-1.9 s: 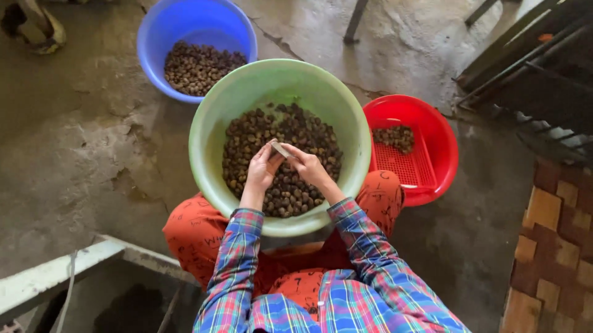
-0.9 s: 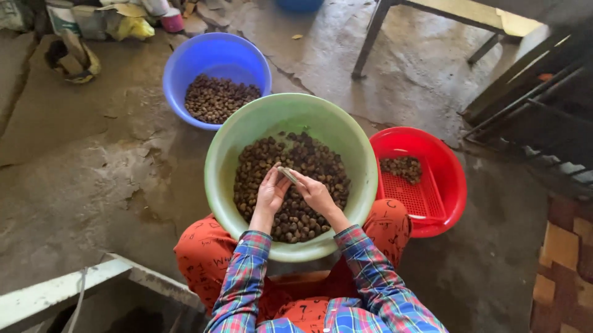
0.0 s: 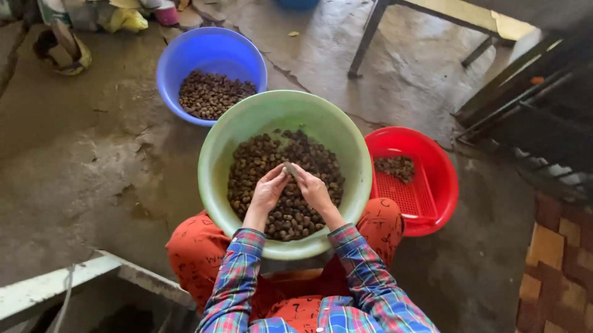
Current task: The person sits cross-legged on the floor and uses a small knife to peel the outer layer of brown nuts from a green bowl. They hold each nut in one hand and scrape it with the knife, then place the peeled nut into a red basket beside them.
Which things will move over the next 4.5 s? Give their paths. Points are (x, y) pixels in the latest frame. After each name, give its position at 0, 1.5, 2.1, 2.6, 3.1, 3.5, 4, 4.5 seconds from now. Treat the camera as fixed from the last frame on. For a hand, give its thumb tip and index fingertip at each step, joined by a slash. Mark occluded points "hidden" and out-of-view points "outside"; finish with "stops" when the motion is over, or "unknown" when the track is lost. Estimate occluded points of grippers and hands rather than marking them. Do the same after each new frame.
small knife with orange handle: (296, 175) (298, 174) (291, 164) (385, 149) (333, 170) (319, 179) (317, 183) (314, 180)
left hand: (283, 174)/(281, 165) (280, 173)/(280, 163) (269, 158)/(282, 160) (249, 160)/(256, 165) (305, 195)/(310, 185) (278, 187)/(273, 181) stops
right hand: (298, 182)/(291, 165) (298, 174)/(292, 160) (289, 174)/(290, 160) (377, 152)/(377, 140) (336, 171)/(336, 158) (324, 187)/(320, 180) (322, 190)/(318, 181) (319, 187)/(317, 181)

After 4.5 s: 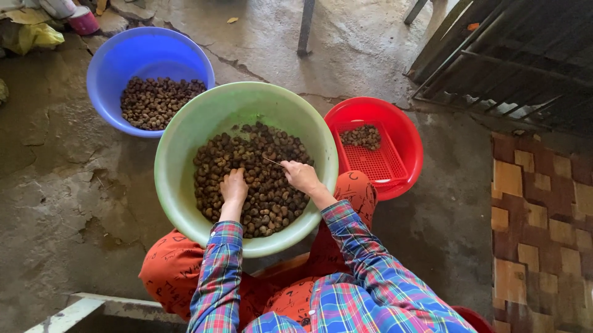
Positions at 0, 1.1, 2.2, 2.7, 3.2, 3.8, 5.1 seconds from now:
small knife with orange handle: (280, 165) (269, 149) (266, 166) (260, 170) (264, 172) (263, 168) (262, 174)
brown nut: hidden (244, 166) (257, 165) (249, 164) (255, 165) (252, 162) (250, 167)
left hand: (242, 181)/(242, 171) (252, 167)/(244, 157) (254, 167)/(250, 161) (254, 169)/(244, 157) (252, 166)/(250, 158) (248, 167)/(247, 161) (253, 173)/(241, 160)
right hand: (286, 170)/(283, 165) (276, 151)/(270, 150) (265, 160)/(258, 159) (263, 163)/(255, 158) (262, 163)/(257, 156) (262, 161)/(254, 156) (261, 169)/(257, 163)

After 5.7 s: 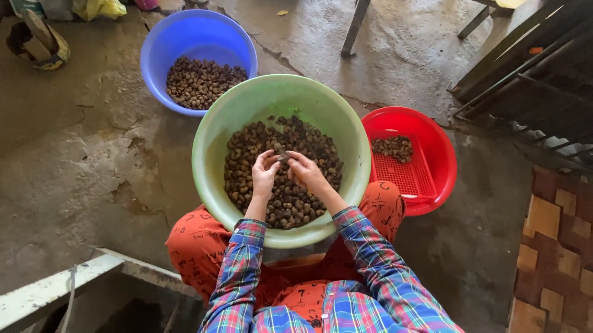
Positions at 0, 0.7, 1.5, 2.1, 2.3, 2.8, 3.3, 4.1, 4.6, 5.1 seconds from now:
brown nut: (282, 157) (286, 159) (284, 160) (282, 158) (282, 155) (282, 154) (283, 147) (282, 145) (283, 149) (288, 150)
left hand: (280, 163)/(272, 151) (282, 163)/(273, 150) (284, 163)/(280, 154) (279, 158)/(277, 149) (280, 159)/(276, 149) (283, 158)/(277, 148) (284, 151)/(278, 142) (279, 147)/(276, 138) (281, 150)/(278, 142) (286, 155)/(284, 145)
right hand: (292, 161)/(287, 154) (297, 158)/(291, 154) (296, 160)/(289, 155) (292, 160)/(287, 151) (294, 159)/(288, 153) (294, 154)/(288, 149) (293, 149)/(288, 141) (296, 147)/(288, 143) (293, 148)/(289, 138) (300, 148)/(294, 144)

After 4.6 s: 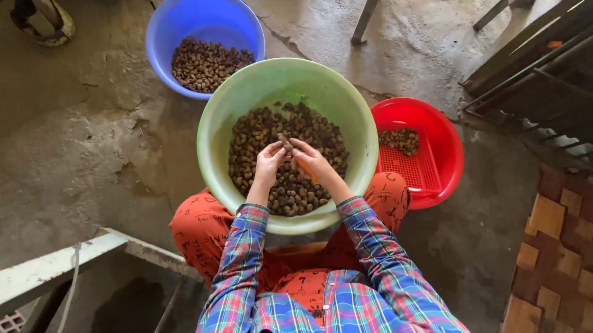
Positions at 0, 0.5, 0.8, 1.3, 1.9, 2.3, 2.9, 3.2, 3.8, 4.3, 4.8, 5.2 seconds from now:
small knife with orange handle: (296, 155) (302, 152) (304, 156) (305, 156) (307, 157) (307, 156) (301, 159) (302, 156) stops
left hand: (284, 149)/(281, 140) (289, 154)/(287, 143) (292, 155)/(287, 142) (288, 151)/(287, 144) (290, 151)/(287, 145) (292, 151)/(288, 147) (288, 149)/(289, 145) (288, 149)/(289, 146) stops

